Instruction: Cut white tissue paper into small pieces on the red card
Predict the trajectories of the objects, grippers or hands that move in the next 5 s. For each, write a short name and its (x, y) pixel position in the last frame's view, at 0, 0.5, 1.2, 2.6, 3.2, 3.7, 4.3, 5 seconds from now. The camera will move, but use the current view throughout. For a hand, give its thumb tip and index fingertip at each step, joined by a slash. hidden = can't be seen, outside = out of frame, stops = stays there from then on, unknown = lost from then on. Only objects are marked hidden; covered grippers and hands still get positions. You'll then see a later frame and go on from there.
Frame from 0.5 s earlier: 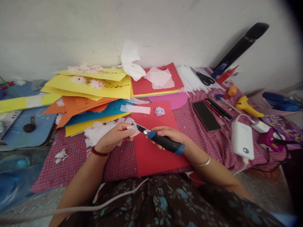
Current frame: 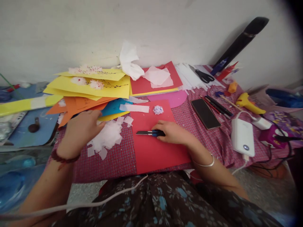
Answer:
small folded white tissue piece: (132, 121) (132, 114) (149, 126) (150, 126) (149, 125) (147, 133) (136, 117) (150, 126)
left hand: (108, 123)/(105, 119) (137, 114)/(136, 114) (152, 126)/(151, 128) (150, 127)/(146, 131) (150, 127)/(146, 130) (150, 136)/(149, 133) (141, 120)/(136, 113) (148, 127)/(144, 124)
right hand: (160, 137)/(153, 133) (156, 126)/(151, 121) (159, 116)/(152, 122) (151, 127)/(154, 127) (150, 128)/(153, 129) (152, 132)/(153, 134) (154, 127)/(152, 123) (153, 125)/(155, 127)

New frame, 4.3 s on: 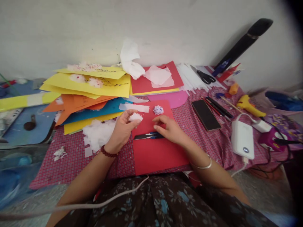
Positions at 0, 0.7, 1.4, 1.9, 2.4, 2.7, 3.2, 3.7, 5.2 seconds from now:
blue and black utility knife: (151, 136) (151, 136) (151, 136) (151, 136) (151, 136) (152, 136) (156, 136) stops
small folded white tissue piece: (136, 117) (149, 127) (151, 128) (151, 128) (149, 133) (119, 108) (126, 111) (130, 112) (133, 117)
left hand: (141, 120)/(136, 113) (148, 128)/(144, 125) (149, 130)/(145, 132) (148, 129)/(143, 132) (151, 134)/(146, 137) (122, 108)/(116, 112) (125, 112)/(124, 113) (129, 113)/(127, 114) (137, 121)/(133, 120)
right hand: (154, 128)/(152, 124) (153, 126)/(155, 128) (155, 127)/(156, 130) (153, 127)/(154, 131) (151, 132)/(152, 134) (158, 138)/(155, 135) (151, 130)/(147, 134) (152, 128)/(148, 131) (154, 127)/(146, 131)

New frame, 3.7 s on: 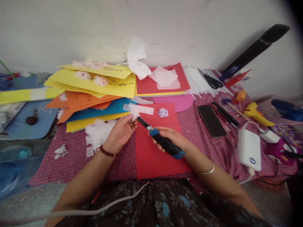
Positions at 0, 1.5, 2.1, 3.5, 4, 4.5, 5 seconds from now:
blue and black utility knife: (161, 139) (163, 139) (161, 139) (152, 141) (148, 141) (151, 143) (150, 139)
small folded white tissue piece: (134, 113) (138, 119) (144, 126) hidden hidden hidden hidden
long white tissue strip: (140, 109) (140, 109) (140, 109) (140, 109) (147, 110) (124, 105) (37, 108)
left hand: (134, 115)/(132, 116) (141, 124)/(137, 122) (149, 132)/(145, 132) (109, 120)/(106, 120) (147, 112)/(150, 111) (124, 106)/(116, 106) (31, 101)/(23, 114)
right hand: (158, 132)/(152, 135) (159, 131)/(150, 134) (158, 132)/(151, 135) (155, 144)/(150, 138) (153, 138)/(150, 135) (153, 137)/(150, 134) (155, 132)/(153, 131)

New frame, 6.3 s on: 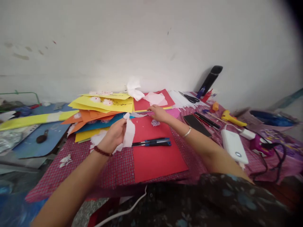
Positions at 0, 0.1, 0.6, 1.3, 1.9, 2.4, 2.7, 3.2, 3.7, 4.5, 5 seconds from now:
blue and black utility knife: (151, 143) (151, 143) (151, 143) (151, 143) (151, 143) (151, 143) (151, 143) (151, 143) (151, 143) (149, 144) (153, 136)
long white tissue strip: (129, 131) (138, 127) (146, 124) stops
wide white tissue strip: (141, 114) (142, 114) (142, 108) (152, 125) (155, 131) (152, 136) (152, 137) (152, 139) (152, 140) (136, 124) (133, 119)
left hand: (131, 121)/(129, 121) (137, 119)/(136, 119) (143, 119)/(138, 108) (151, 131)/(148, 132) (151, 138)/(160, 133) (154, 138)/(157, 139) (151, 133)/(148, 140) (152, 134)/(148, 141) (150, 134)/(147, 137) (136, 120)/(132, 121) (131, 118)/(128, 118)
right hand: (153, 115)/(149, 111) (151, 115)/(146, 111) (148, 107)/(147, 108) (160, 118)/(163, 118) (158, 123)/(161, 123) (156, 128)/(157, 130) (154, 131)/(154, 133) (154, 133)/(153, 136) (152, 134)/(153, 137) (158, 146)/(155, 143) (153, 134)/(148, 137)

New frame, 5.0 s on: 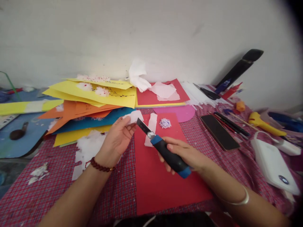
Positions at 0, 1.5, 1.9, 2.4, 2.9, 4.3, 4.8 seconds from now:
blue and black utility knife: (164, 148) (165, 143) (163, 142) (159, 163) stops
wide white tissue strip: (134, 117) (138, 123) (124, 117) (143, 130) (157, 148) (162, 153) (162, 152)
left hand: (131, 117)/(128, 117) (136, 123)/(137, 120) (123, 115)/(124, 114) (144, 125)/(142, 126) (157, 144)/(156, 145) (161, 149)/(162, 147) (160, 149)/(163, 144)
right hand: (165, 146)/(156, 146) (164, 140)/(158, 140) (163, 148)/(158, 146) (162, 154)/(155, 149) (170, 149)/(160, 145) (161, 149)/(162, 148) (161, 148)/(160, 145)

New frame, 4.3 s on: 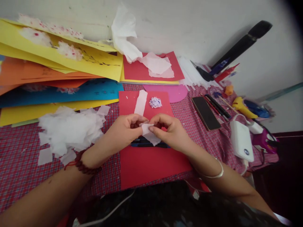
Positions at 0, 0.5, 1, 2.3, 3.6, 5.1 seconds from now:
blue and black utility knife: (146, 143) (146, 143) (146, 143) (146, 143) (122, 183) (150, 143)
wide white tissue strip: (150, 133) (150, 132) (150, 132) (120, 101) (99, 88) (122, 105)
left hand: (149, 129)/(150, 127) (148, 129)/(152, 123) (150, 127)/(149, 114) (122, 102)/(114, 102) (102, 90)/(90, 95) (122, 103)/(121, 102)
right hand: (149, 129)/(150, 128) (149, 128)/(148, 124) (149, 127)/(150, 115) (162, 115)/(159, 111) (125, 177)/(129, 157) (142, 130)/(132, 137)

